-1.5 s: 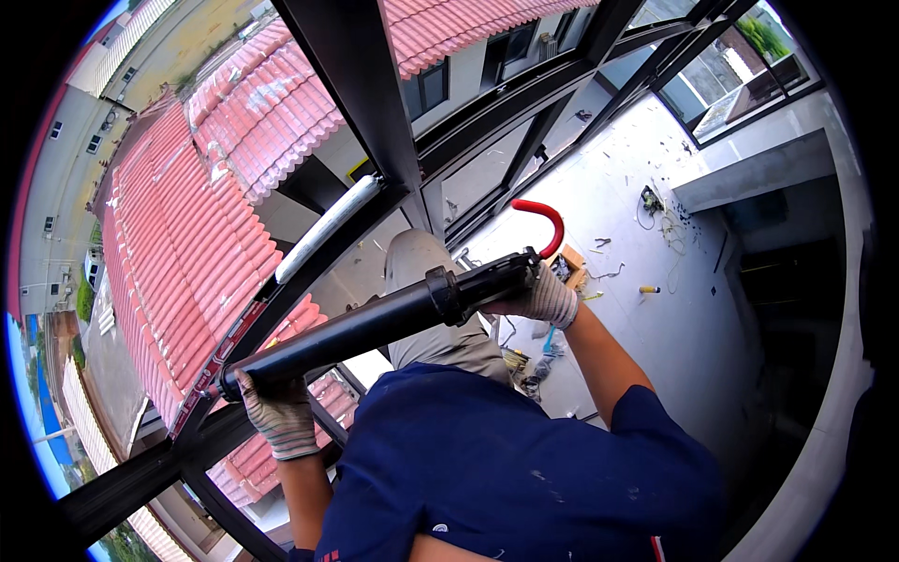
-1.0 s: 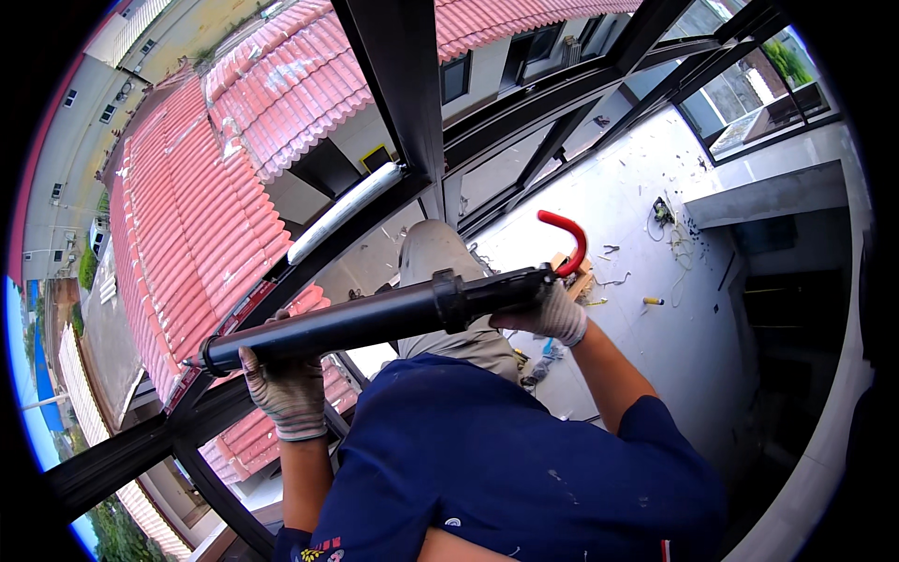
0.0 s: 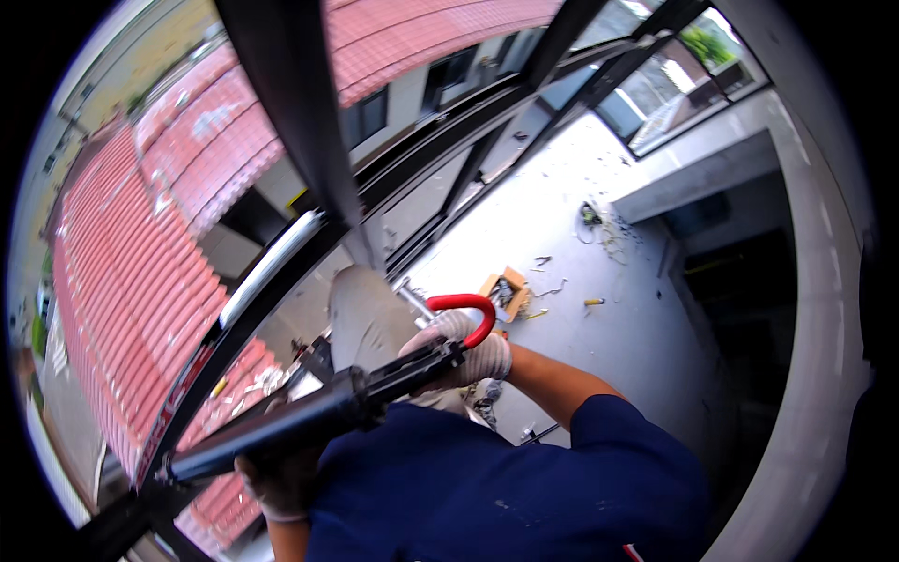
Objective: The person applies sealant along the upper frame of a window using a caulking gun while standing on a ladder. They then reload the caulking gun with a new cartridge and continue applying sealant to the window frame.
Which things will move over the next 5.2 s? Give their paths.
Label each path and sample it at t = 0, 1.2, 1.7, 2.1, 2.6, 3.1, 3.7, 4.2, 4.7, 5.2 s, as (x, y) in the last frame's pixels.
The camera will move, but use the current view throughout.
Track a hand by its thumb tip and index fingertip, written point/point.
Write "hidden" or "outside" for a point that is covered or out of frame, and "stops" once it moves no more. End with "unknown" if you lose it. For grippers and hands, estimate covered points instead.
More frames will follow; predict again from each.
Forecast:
black caulking gun: (316, 416) (429, 370) (298, 413) (205, 452) (229, 428) (313, 409) (302, 417) (314, 423) (320, 422) (330, 425)
red and yellow nozzle with black cap: (163, 473) (205, 400) (144, 482) hidden (158, 353) (323, 313) (309, 323) (364, 334) (374, 326) (399, 328)
left hand: (234, 460)/(276, 405) (252, 435)/(326, 350) (237, 487)/(233, 388) (172, 497)/(150, 464) (273, 445)/(252, 432) (322, 431)/(311, 424) (316, 460)/(307, 437) (328, 469)/(320, 444) (331, 468)/(325, 445) (338, 469)/(338, 438)
right hand: (418, 396)/(406, 360) (610, 305)/(618, 295) (440, 357)/(436, 330) (325, 407)/(320, 378) (285, 445)/(264, 333) (306, 367)/(315, 309) (331, 406)/(303, 316) (366, 408)/(322, 318) (365, 398)/(330, 312) (395, 403)/(344, 311)

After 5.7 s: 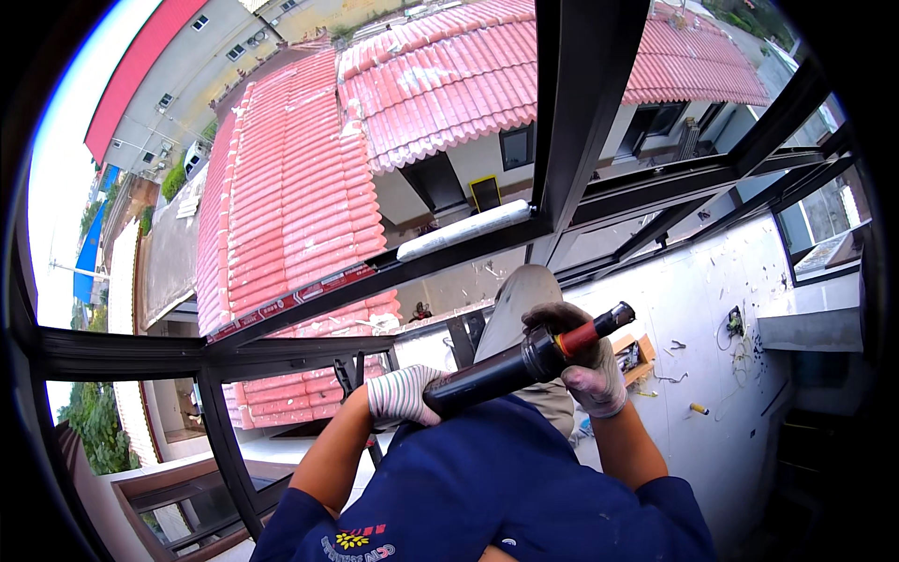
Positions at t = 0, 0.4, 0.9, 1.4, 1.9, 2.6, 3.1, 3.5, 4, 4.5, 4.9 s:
black caulking gun: (464, 388) (466, 381) (463, 383) (463, 376) (467, 367) (484, 351) (445, 348) (446, 354) (452, 350) (367, 323) (253, 373)
red and yellow nozzle with black cap: (577, 339) (576, 326) (566, 322) (579, 316) (569, 316) (645, 220) (604, 183) (595, 182) (604, 185) (591, 192) (591, 192)
crumpled spent foil sealant cartridge: hidden hidden (526, 337) (524, 325) (534, 313) (549, 296) (495, 288) (499, 291) (506, 292) (378, 223) (259, 308)
left hand: (439, 426)/(456, 396) (442, 424)/(452, 398) (439, 423)/(452, 396) (440, 421)/(449, 391) (441, 416)/(443, 389) (460, 402)/(453, 378) (435, 407)/(430, 385) (438, 408)/(435, 385) (438, 410)/(436, 383) (391, 364)/(382, 345) (267, 352)/(257, 342)
right hand: (576, 378)/(554, 302) (588, 316)/(554, 316) (589, 298)/(553, 305) (611, 291)/(559, 283) (593, 293)/(554, 284) (653, 192)/(637, 192) (595, 174)/(595, 168) (585, 183)/(588, 173) (591, 192)/(608, 170) (568, 299)/(583, 274) (435, 397)/(431, 381)

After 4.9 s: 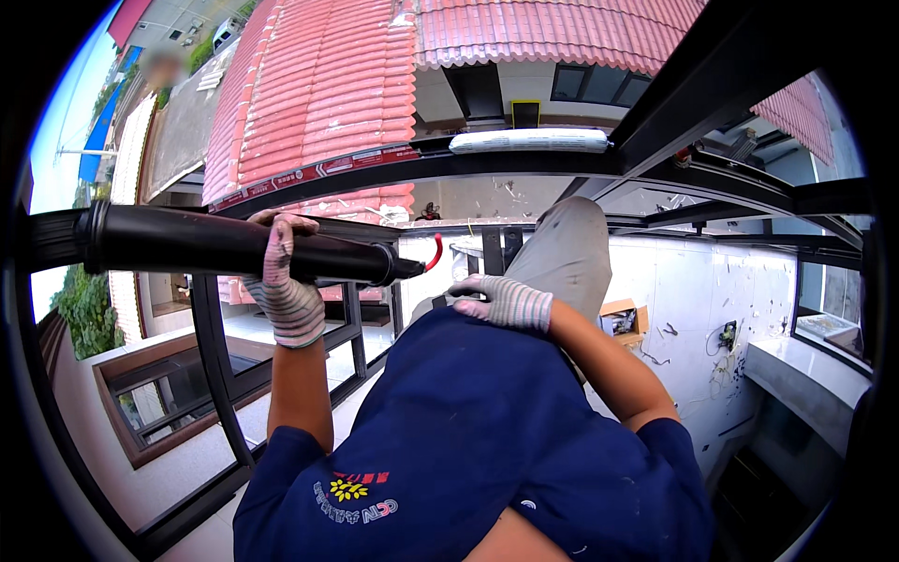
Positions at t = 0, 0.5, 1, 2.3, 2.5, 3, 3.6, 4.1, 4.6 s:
black caulking gun: (260, 249) (273, 271) (310, 232) (427, 234) (445, 262) (465, 271) (466, 267) (425, 255) (448, 248)
crumpled spent foil sealant cartridge: (286, 167) (98, 334) (222, 218) (481, 194) (525, 243) (558, 283) (644, 269) (634, 269) (632, 291)
left hand: (284, 223)/(272, 211) (264, 246)/(253, 240) (362, 226)/(332, 212) (447, 270)/(432, 226) (453, 294)/(446, 247) (456, 302)/(455, 253) (463, 300)/(463, 258) (448, 286)/(445, 268) (469, 286)/(478, 257)
right hand: (459, 308)/(455, 290) (425, 246)/(396, 260) (419, 298)/(427, 295) (513, 362)/(496, 131) (518, 355)/(505, 187) (547, 345)/(543, 231) (591, 312)/(648, 215) (618, 280)/(641, 256) (621, 294)/(635, 280)

